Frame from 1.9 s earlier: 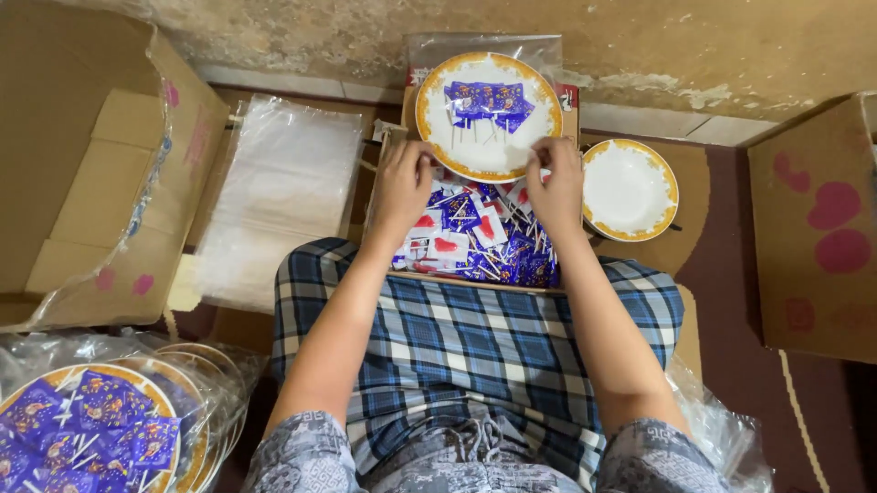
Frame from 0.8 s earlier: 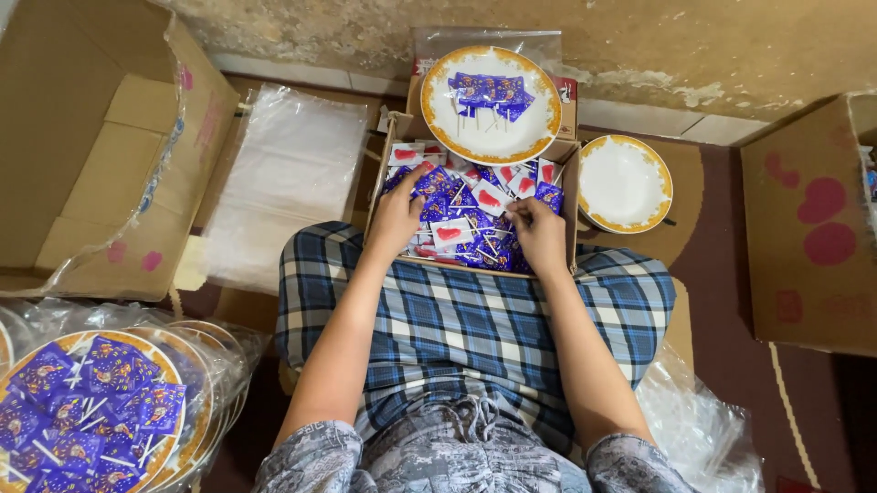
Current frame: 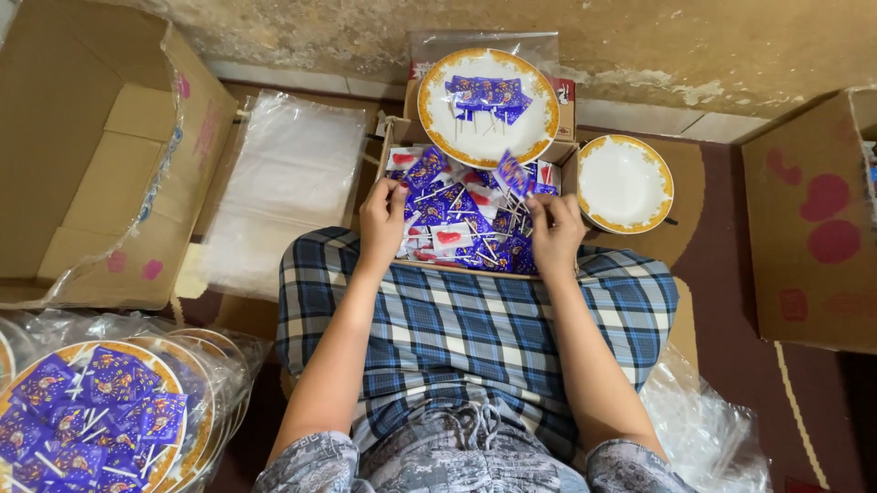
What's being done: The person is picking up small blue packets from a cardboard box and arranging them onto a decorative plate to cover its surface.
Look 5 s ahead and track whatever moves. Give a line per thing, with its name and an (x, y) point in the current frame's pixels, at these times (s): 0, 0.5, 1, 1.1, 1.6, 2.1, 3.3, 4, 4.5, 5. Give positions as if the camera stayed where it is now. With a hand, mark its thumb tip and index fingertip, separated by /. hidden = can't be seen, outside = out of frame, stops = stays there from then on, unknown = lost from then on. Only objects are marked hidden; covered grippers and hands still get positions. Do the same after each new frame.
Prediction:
blue lollipop packet: (426, 168) (452, 127) (453, 117) (458, 110) (467, 83) (467, 87) stops
blue lollipop packet: (513, 174) (514, 117) (495, 86) (497, 79) (503, 69) (498, 89) stops
blue lollipop packet: hidden hidden hidden hidden hidden hidden hidden (442, 201) (421, 163) (465, 159)
blue lollipop packet: hidden hidden hidden hidden hidden hidden hidden hidden (543, 197) (521, 158)
left hand: (402, 186)/(404, 193) (435, 127)/(422, 140) (437, 117)/(423, 129) (445, 112)/(431, 125) (473, 99)/(459, 107) (483, 108)/(473, 117) (434, 227)/(439, 200) (439, 216)/(449, 218) (412, 197)/(420, 178) (434, 163)/(456, 150)
right hand: (529, 200)/(532, 200) (530, 134)/(542, 134) (515, 104)/(522, 106) (518, 98)/(523, 102) (519, 87)/(522, 96) (499, 105)/(503, 104) (506, 228)/(503, 222) (509, 226)/(514, 226) (522, 216)/(521, 213) (557, 159)/(550, 156)

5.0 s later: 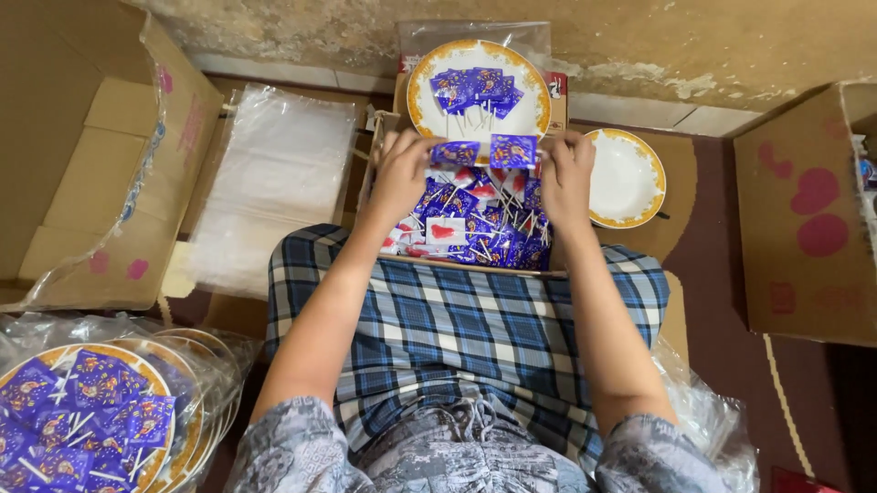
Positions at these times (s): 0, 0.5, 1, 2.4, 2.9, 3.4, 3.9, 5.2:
blue lollipop packet: (455, 153) (472, 140) (463, 145) (441, 115) stops
blue lollipop packet: (513, 152) (486, 144) (486, 147) (467, 124) (466, 132) stops
blue lollipop packet: hidden hidden hidden hidden hidden (429, 205) (427, 204) (476, 118)
blue lollipop packet: hidden hidden hidden hidden hidden (487, 215) (505, 220) (501, 131)
left hand: (423, 157)/(446, 144) (468, 142)/(473, 137) (457, 154)/(456, 136) (423, 143)/(422, 127) (419, 229)/(432, 201) (432, 221)/(430, 203) (435, 211)/(422, 192) (494, 131)/(479, 112)
right hand: (548, 153)/(542, 150) (500, 151)/(491, 150) (486, 165)/(485, 142) (489, 145)/(477, 125) (449, 251)/(439, 225) (472, 214)/(481, 207) (496, 213)/(506, 208) (517, 168)/(514, 153)

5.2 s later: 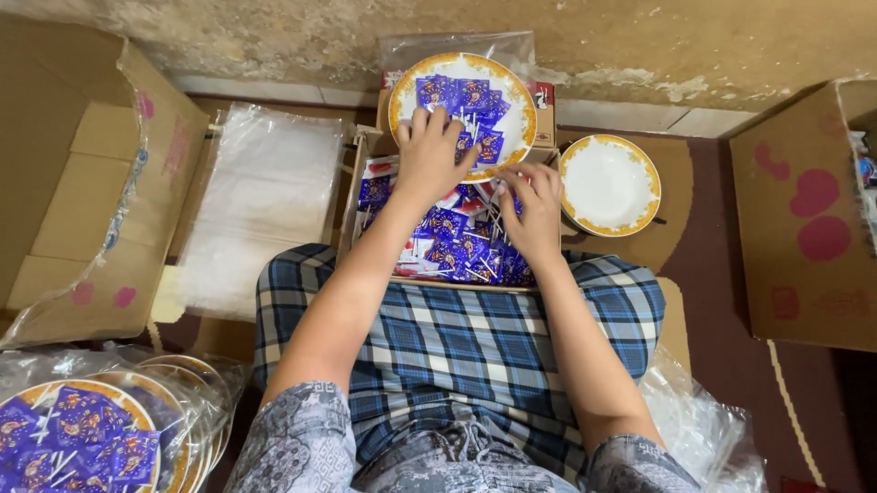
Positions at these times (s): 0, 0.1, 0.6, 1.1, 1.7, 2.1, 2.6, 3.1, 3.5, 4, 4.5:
blue lollipop packet: hidden hidden hidden hidden hidden hidden (382, 221) (427, 161) (426, 138) stops
blue lollipop packet: hidden hidden hidden hidden hidden hidden (523, 216) (499, 148) (491, 144) stops
left hand: (476, 149)/(459, 130) (478, 161)/(463, 150) (440, 174)/(443, 153) (417, 257)/(421, 217) (424, 254)/(412, 218) (410, 243)/(407, 220) (395, 222)/(392, 215) (429, 177)/(427, 156) (430, 159)/(422, 134) (445, 159)/(440, 138) (404, 192)/(404, 170)
right hand: (500, 187)/(496, 172) (494, 181)/(491, 164) (503, 186)/(503, 166) (466, 256)/(465, 230) (464, 248)/(450, 228) (467, 256)/(461, 246) (518, 223)/(521, 213) (494, 162)/(496, 150) (489, 158)/(491, 148) (481, 163)/(481, 152) (498, 207)/(502, 189)

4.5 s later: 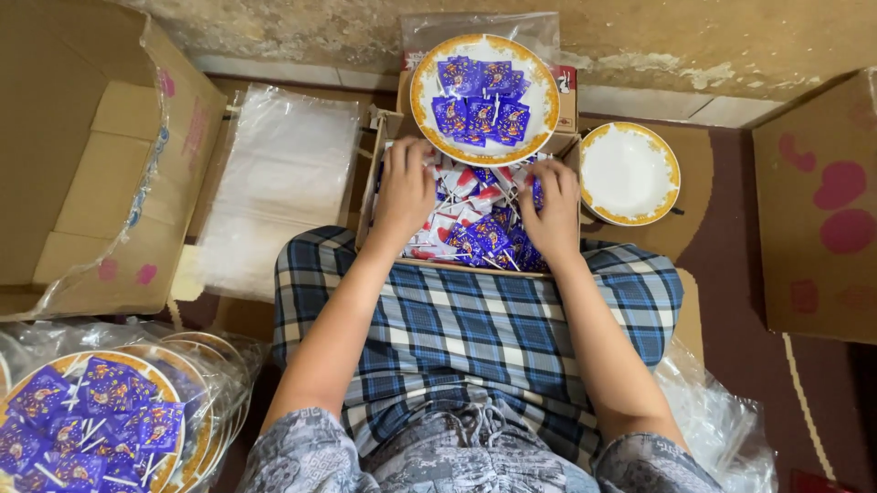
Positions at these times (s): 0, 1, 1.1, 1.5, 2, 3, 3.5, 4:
blue lollipop packet: hidden (417, 202) (417, 201) (437, 191) (426, 200) (411, 186) (490, 140) (484, 121)
blue lollipop packet: hidden (512, 215) (513, 215) (520, 208) (522, 206) (548, 143) (528, 116) (527, 118)
left hand: (428, 171)/(430, 149) (409, 214)/(417, 186) (415, 218)/(413, 186) (425, 229)/(437, 184) (414, 206)/(428, 192) (431, 191)/(439, 186) (484, 151)/(491, 153) (487, 141)/(496, 130)
right hand: (522, 188)/(528, 170) (503, 219)/(509, 209) (510, 214)/(516, 208) (525, 207)/(533, 197) (529, 210)/(536, 201) (552, 143)/(555, 139) (526, 130)/(528, 112) (523, 135)/(528, 114)

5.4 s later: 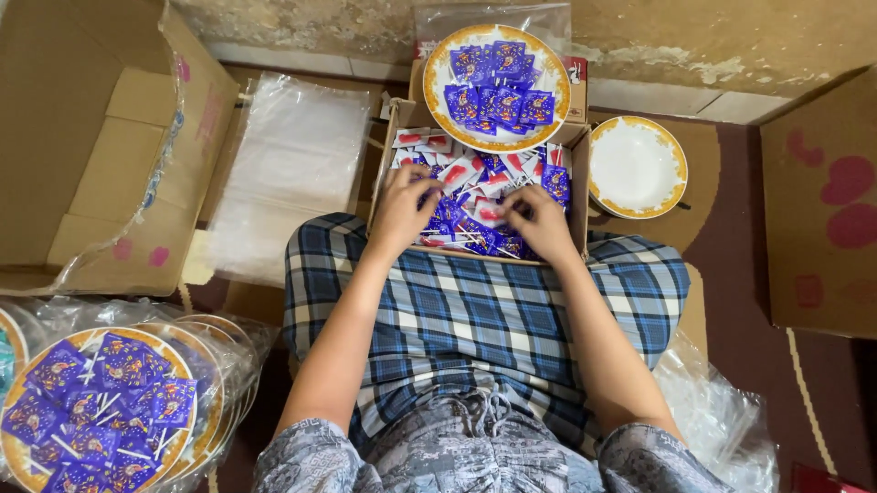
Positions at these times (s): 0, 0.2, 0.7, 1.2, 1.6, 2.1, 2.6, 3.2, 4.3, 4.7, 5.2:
blue lollipop packet with white and red back: (451, 177) (436, 172) (432, 126) (443, 103) (450, 91) stops
blue lollipop packet with white and red back: (489, 212) (513, 184) (545, 185) (549, 184) (550, 183) (550, 176) (567, 149) (533, 102) stops
blue lollipop packet with white and red back: hidden hidden hidden hidden hidden hidden hidden (434, 176) (430, 172) (438, 166) (452, 172)
left hand: (437, 195)/(440, 188) (424, 173)/(422, 181) (426, 134)/(424, 119) (450, 124)/(441, 96) (450, 105)/(458, 101) (469, 110)/(464, 91) (446, 123)/(433, 98) (444, 184)/(438, 155) (429, 188)/(447, 157) (438, 177)/(436, 171) (434, 179)/(437, 168)
right hand: (503, 215)/(503, 207) (527, 191)/(532, 189) (529, 200)/(547, 164) (545, 187)/(552, 175) (542, 190)/(549, 176) (539, 185)/(566, 159) (566, 150)/(575, 142) (531, 118)/(526, 98) (511, 206)/(512, 188) (513, 199)/(513, 192) (524, 199)/(529, 198)

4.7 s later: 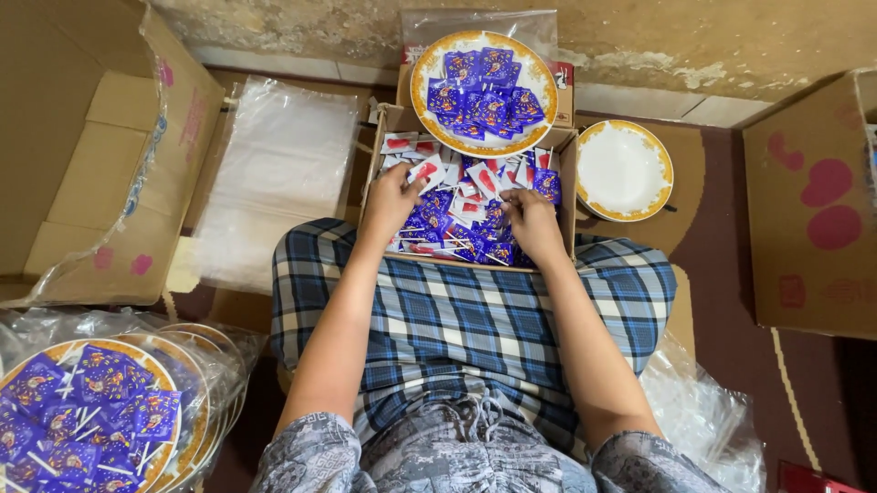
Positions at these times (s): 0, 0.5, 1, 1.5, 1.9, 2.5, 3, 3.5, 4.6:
blue lollipop packet with white and red back: (426, 173) (440, 179) (441, 179) (438, 167) (447, 159) (433, 137) (446, 104) (447, 88) (451, 60)
blue lollipop packet with white and red back: (485, 179) (494, 179) (500, 204) (511, 206) (503, 205) (522, 162) (498, 119) (507, 100) (524, 66)
left hand: (427, 184)/(424, 177) (422, 186)/(425, 175) (419, 189)/(420, 189) (412, 173)/(420, 175) (416, 169)/(421, 169) (412, 156)/(409, 159) (432, 120)/(425, 130) (445, 109)/(439, 119) (424, 115)/(427, 107)
right hand: (502, 206)/(502, 199) (512, 206)/(517, 204) (508, 200)/(512, 203) (520, 192)/(548, 178) (496, 217)/(503, 200) (523, 197)/(522, 190) (524, 144)/(521, 147) (529, 87)/(524, 89) (536, 97)/(541, 103)

